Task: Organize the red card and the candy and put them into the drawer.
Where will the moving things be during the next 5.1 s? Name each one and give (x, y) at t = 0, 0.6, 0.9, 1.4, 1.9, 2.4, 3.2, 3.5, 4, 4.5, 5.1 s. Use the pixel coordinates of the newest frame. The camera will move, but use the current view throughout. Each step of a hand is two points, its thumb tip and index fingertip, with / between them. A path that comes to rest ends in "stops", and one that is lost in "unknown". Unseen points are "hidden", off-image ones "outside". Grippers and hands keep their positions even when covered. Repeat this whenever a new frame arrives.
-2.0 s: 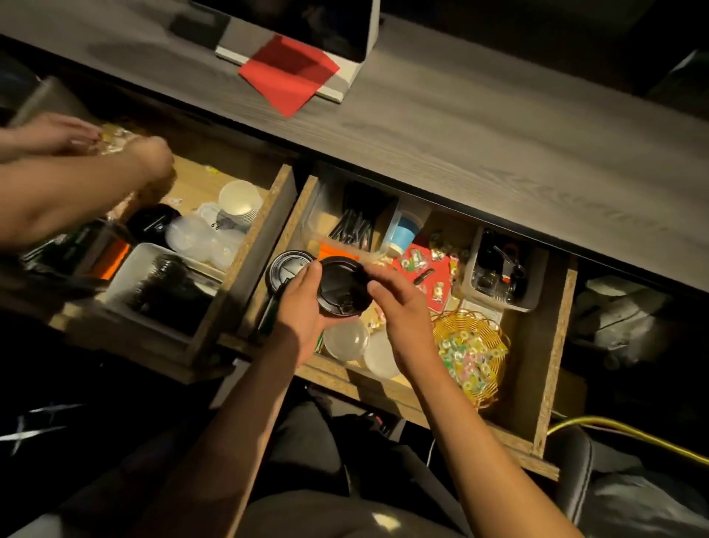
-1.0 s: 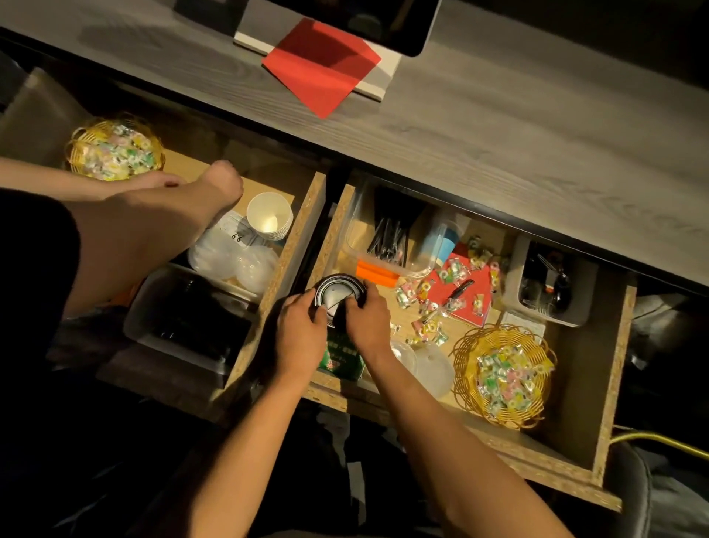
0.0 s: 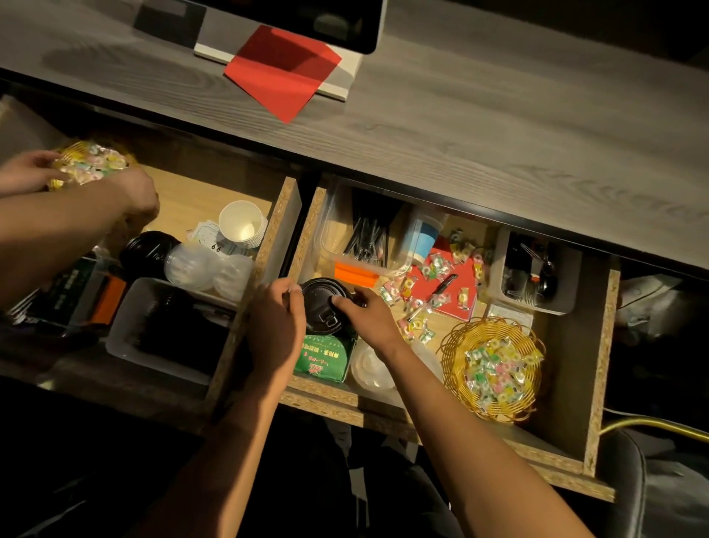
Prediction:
black pen: (436, 292) (436, 292) (442, 290) (445, 278) (460, 261) (460, 269) stops
left hand: (293, 282)/(292, 278) (418, 295)/(425, 307) (408, 286)/(404, 288) (406, 291)/(400, 305) (410, 332)/(418, 316) (406, 333)/(403, 323) (461, 310)/(467, 307) (483, 336)/(479, 325) (389, 294)/(394, 293) (371, 240)/(381, 235) (401, 271)/(409, 263)
right hand: (335, 294)/(346, 286) (452, 303)/(443, 305) (434, 293)/(440, 316) (440, 295)/(443, 310) (450, 297)/(448, 283) (442, 302)/(439, 299) (512, 319)/(499, 314) (506, 336)/(502, 328) (414, 316)/(426, 291) (378, 296)/(394, 275) (429, 283)/(428, 283)

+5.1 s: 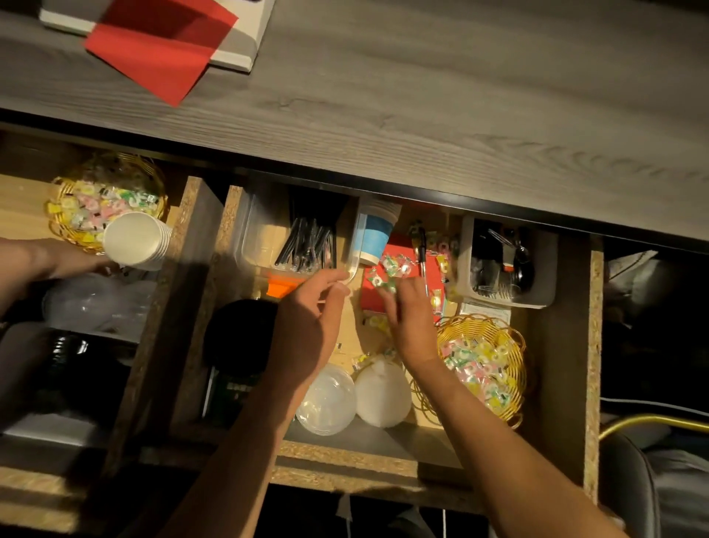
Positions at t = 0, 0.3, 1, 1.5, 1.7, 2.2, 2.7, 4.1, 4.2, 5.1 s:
left hand: (337, 284)/(348, 271) (359, 305)/(365, 292) (273, 211)/(289, 211) (299, 209)/(308, 211) (294, 201)/(298, 211) (291, 206)/(294, 223) (301, 243)/(281, 221) (290, 212)/(305, 208) (320, 216)/(335, 235) (342, 327)/(347, 342)
right hand: (383, 290)/(384, 289) (493, 324)/(489, 326) (326, 240)/(330, 234) (325, 235)/(312, 236) (330, 219)/(314, 232) (334, 223)/(313, 228) (337, 227)/(315, 231) (344, 227)/(351, 217) (358, 235)/(367, 225) (430, 352)/(431, 334)

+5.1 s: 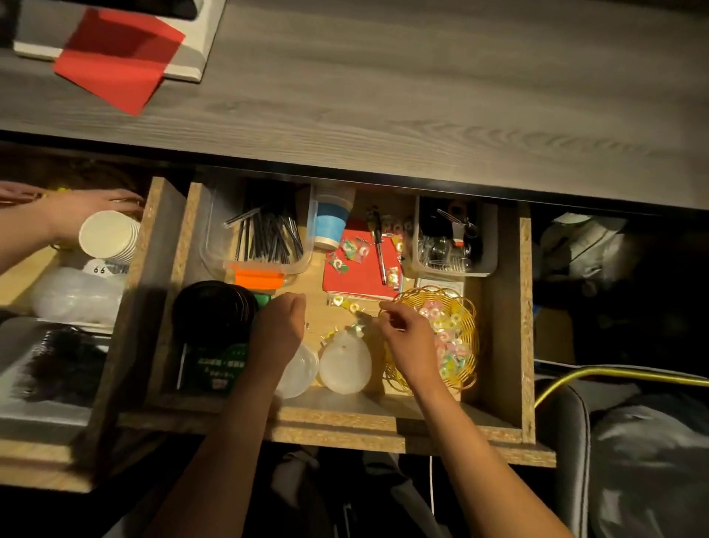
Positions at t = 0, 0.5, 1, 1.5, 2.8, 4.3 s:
left hand: (295, 299)/(304, 314) (298, 299)/(304, 299) (325, 311)/(328, 300) (304, 321)/(314, 307) (369, 280)/(374, 279) (320, 320)/(323, 316)
right hand: (378, 317)/(381, 302) (336, 310)/(325, 293) (399, 279)/(400, 269) (357, 320)/(348, 314) (372, 283)/(364, 278) (366, 326)/(352, 322)

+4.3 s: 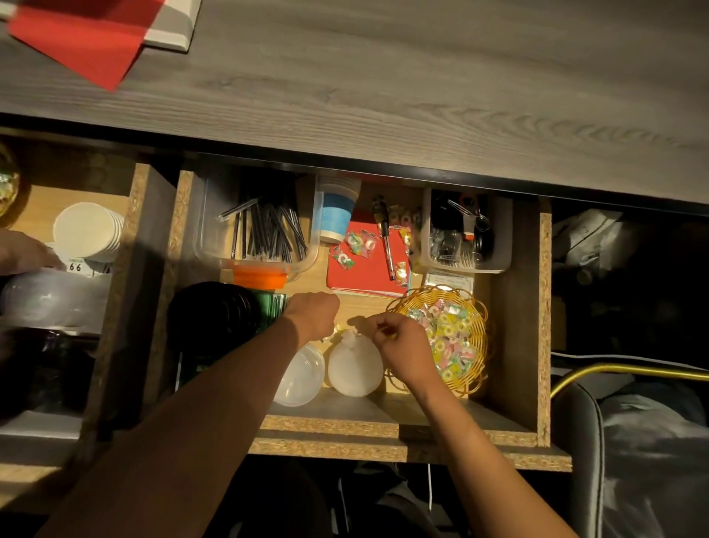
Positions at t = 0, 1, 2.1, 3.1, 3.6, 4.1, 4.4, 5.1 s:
left hand: (325, 319)/(327, 313) (365, 288)/(368, 293) (248, 240)/(255, 235) (386, 260)/(384, 253) (359, 273)/(378, 229) (344, 274)/(356, 270) (364, 267)/(366, 262) (438, 309)/(448, 319)
right hand: (376, 328)/(362, 324) (391, 294)/(382, 286) (299, 267)/(303, 276) (480, 239)/(487, 235) (400, 276)/(396, 262) (440, 291)/(443, 280) (419, 280)/(420, 265) (453, 301)/(441, 307)

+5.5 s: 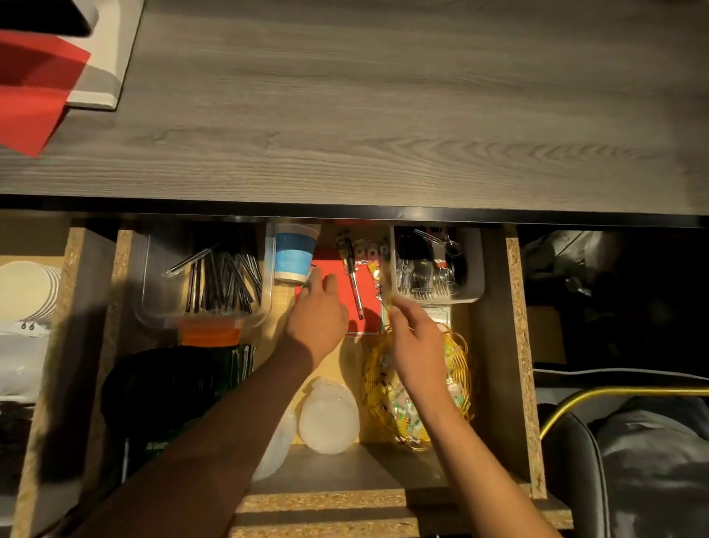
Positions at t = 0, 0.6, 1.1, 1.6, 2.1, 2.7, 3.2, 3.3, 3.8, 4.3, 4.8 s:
black pen: (353, 280) (339, 274) (310, 287) stops
yellow wrapped candy: hidden hidden hidden hidden (375, 289) (372, 291) (372, 291) (372, 291) (354, 305) (363, 290) hidden
left hand: (341, 304)/(331, 271) (309, 311)/(310, 302) (299, 326)/(304, 319) (303, 320)/(309, 310) (334, 319)/(339, 306) (361, 315)/(366, 298) (378, 290)/(379, 255) (374, 289)/(377, 260) (337, 300)/(347, 294) (363, 289)/(357, 307) (391, 377)/(399, 362)
right hand: (394, 305)/(386, 293) (346, 298)/(338, 288) (335, 255)/(356, 257) (359, 258)/(353, 259) (362, 293)/(357, 274) (401, 329)/(401, 310) (379, 311)/(384, 302) (378, 313)/(384, 304) (379, 308)/(381, 313) (434, 348)/(440, 342) (433, 329)/(425, 318)

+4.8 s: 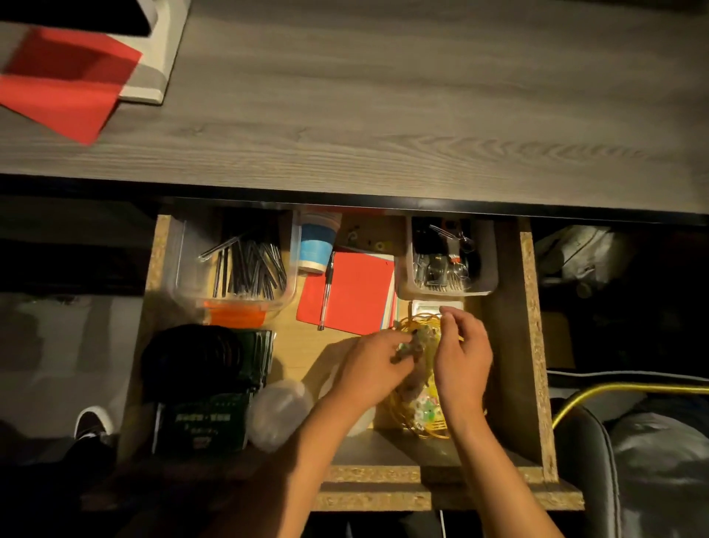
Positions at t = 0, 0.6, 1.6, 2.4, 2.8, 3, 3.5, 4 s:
green wrapped candy: (353, 235) (353, 235) hidden (357, 281) (344, 290) (337, 296) (343, 295) hidden
yellow wrapped candy: (379, 245) (379, 245) (379, 245) (379, 245) (376, 256) (374, 261) (368, 278) hidden
left hand: (408, 360)/(415, 347) (329, 298)/(306, 292) (331, 286)/(320, 266) (350, 279)/(364, 282) (332, 291)/(341, 291) (326, 297)/(336, 294) (333, 299)/(341, 291) (376, 343)/(378, 335)
right hand: (449, 315)/(441, 304) (375, 287)/(395, 290) (359, 243)/(360, 257) (358, 278)/(349, 273) (373, 240)/(376, 244) (380, 243)/(372, 248) (363, 279)/(356, 279) (436, 339)/(438, 330)

